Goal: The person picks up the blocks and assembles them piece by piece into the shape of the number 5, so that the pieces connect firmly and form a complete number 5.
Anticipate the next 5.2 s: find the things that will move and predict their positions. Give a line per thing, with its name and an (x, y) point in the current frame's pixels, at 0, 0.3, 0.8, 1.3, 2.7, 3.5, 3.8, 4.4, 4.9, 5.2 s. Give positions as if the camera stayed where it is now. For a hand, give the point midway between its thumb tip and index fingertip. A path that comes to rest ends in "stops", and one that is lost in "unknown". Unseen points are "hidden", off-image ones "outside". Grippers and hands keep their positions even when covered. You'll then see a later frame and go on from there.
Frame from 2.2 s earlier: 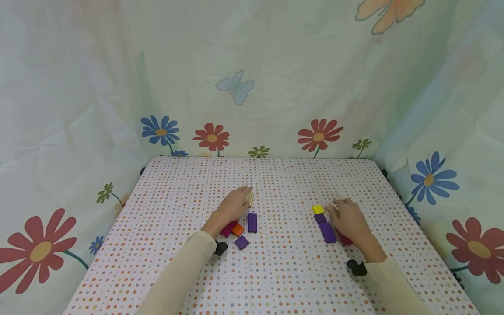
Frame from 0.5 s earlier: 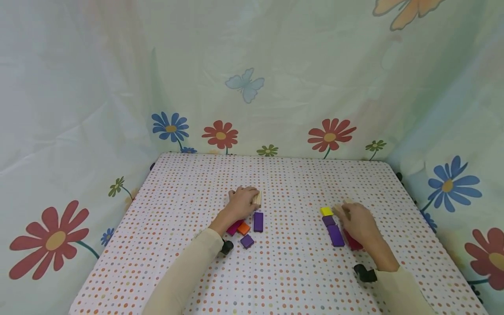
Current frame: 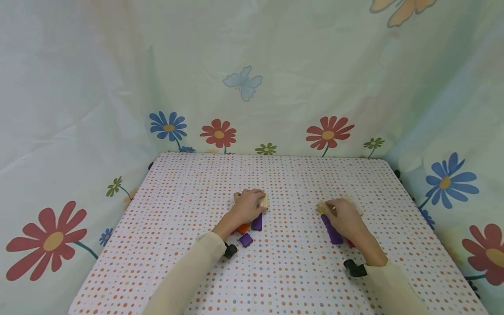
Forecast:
striped wooden block: (263, 201) (268, 205) (269, 207) (269, 208) (273, 208) stops
tan wooden block: (323, 207) (311, 210) (301, 210) (300, 209) (289, 206) stops
pale wooden block: (355, 207) (355, 207) (355, 207) (355, 207) (355, 207) (355, 207) (355, 207) (348, 202) (348, 202) (344, 201)
left hand: (278, 200) (282, 204) (283, 208) (283, 208) (286, 210) (286, 206) (281, 208) (272, 220) stops
right hand: (335, 207) (323, 208) (312, 209) (313, 210) (303, 206) (308, 200) (330, 195) (362, 204) (363, 204) (356, 202)

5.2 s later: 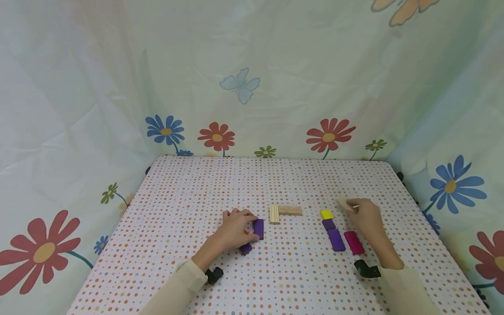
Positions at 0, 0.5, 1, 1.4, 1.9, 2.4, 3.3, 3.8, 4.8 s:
pale wooden block: (346, 207) (329, 210) (316, 215) (312, 220) (306, 225) (306, 225) (303, 228) (299, 231) (290, 235)
long purple block: (258, 228) (263, 231) (268, 234) (268, 234) (268, 234) (268, 234) (272, 234) stops
left hand: (270, 228) (276, 230) (280, 234) (278, 232) (278, 236) (279, 236) (282, 238) stops
right hand: (358, 207) (341, 210) (329, 218) (325, 222) (319, 228) (321, 227) (318, 232) (313, 234) (303, 235)

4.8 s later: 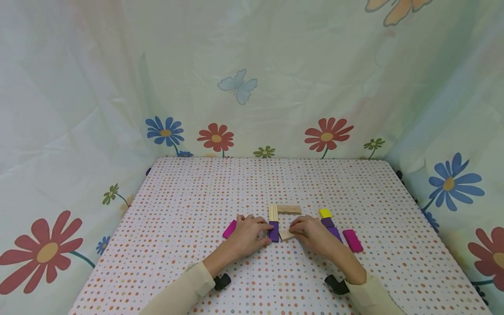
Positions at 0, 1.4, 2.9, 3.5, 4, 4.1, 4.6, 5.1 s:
small yellow block: (325, 214) (325, 214) (325, 211) (323, 211) (318, 212) (318, 212) (313, 211) (308, 211)
right hand: (302, 233) (303, 232) (337, 213) (335, 212) (332, 209) (332, 209) (325, 213) (320, 213)

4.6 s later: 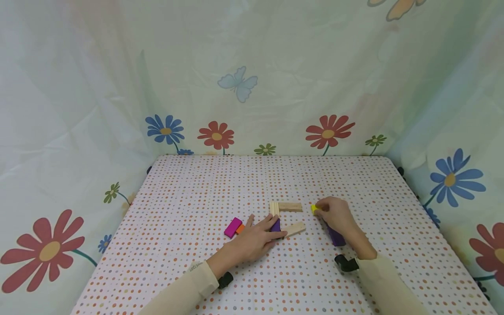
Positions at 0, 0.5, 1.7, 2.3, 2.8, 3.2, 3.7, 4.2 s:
right hand: (327, 210) (321, 210) (316, 208) (315, 208) (335, 209) (336, 215) (329, 215) (328, 212)

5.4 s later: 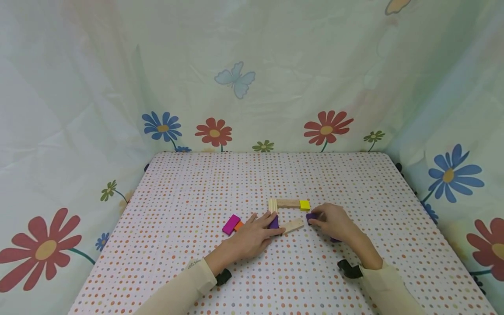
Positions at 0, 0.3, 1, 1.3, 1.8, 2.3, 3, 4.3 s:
long purple block: (334, 240) hidden hidden hidden hidden (332, 227) (332, 231) (324, 243)
right hand: (322, 219) (319, 219) (319, 221) (318, 221) (321, 218) (339, 226) (341, 228) (334, 242)

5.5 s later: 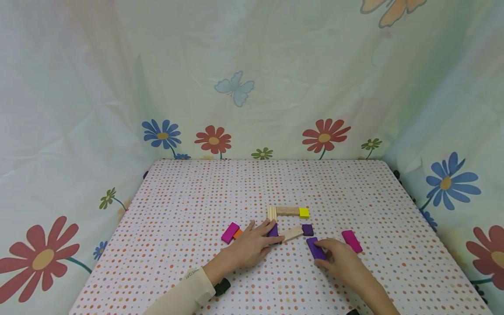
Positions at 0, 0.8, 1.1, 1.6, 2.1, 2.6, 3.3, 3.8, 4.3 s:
long magenta block: (352, 242) (352, 242) (352, 242) (352, 242) (352, 243) (351, 244) (346, 257) (340, 269) (336, 273)
right hand: (325, 253) (321, 251) (329, 245) (357, 243) (359, 241) (358, 244) (352, 260) (346, 273) (345, 263)

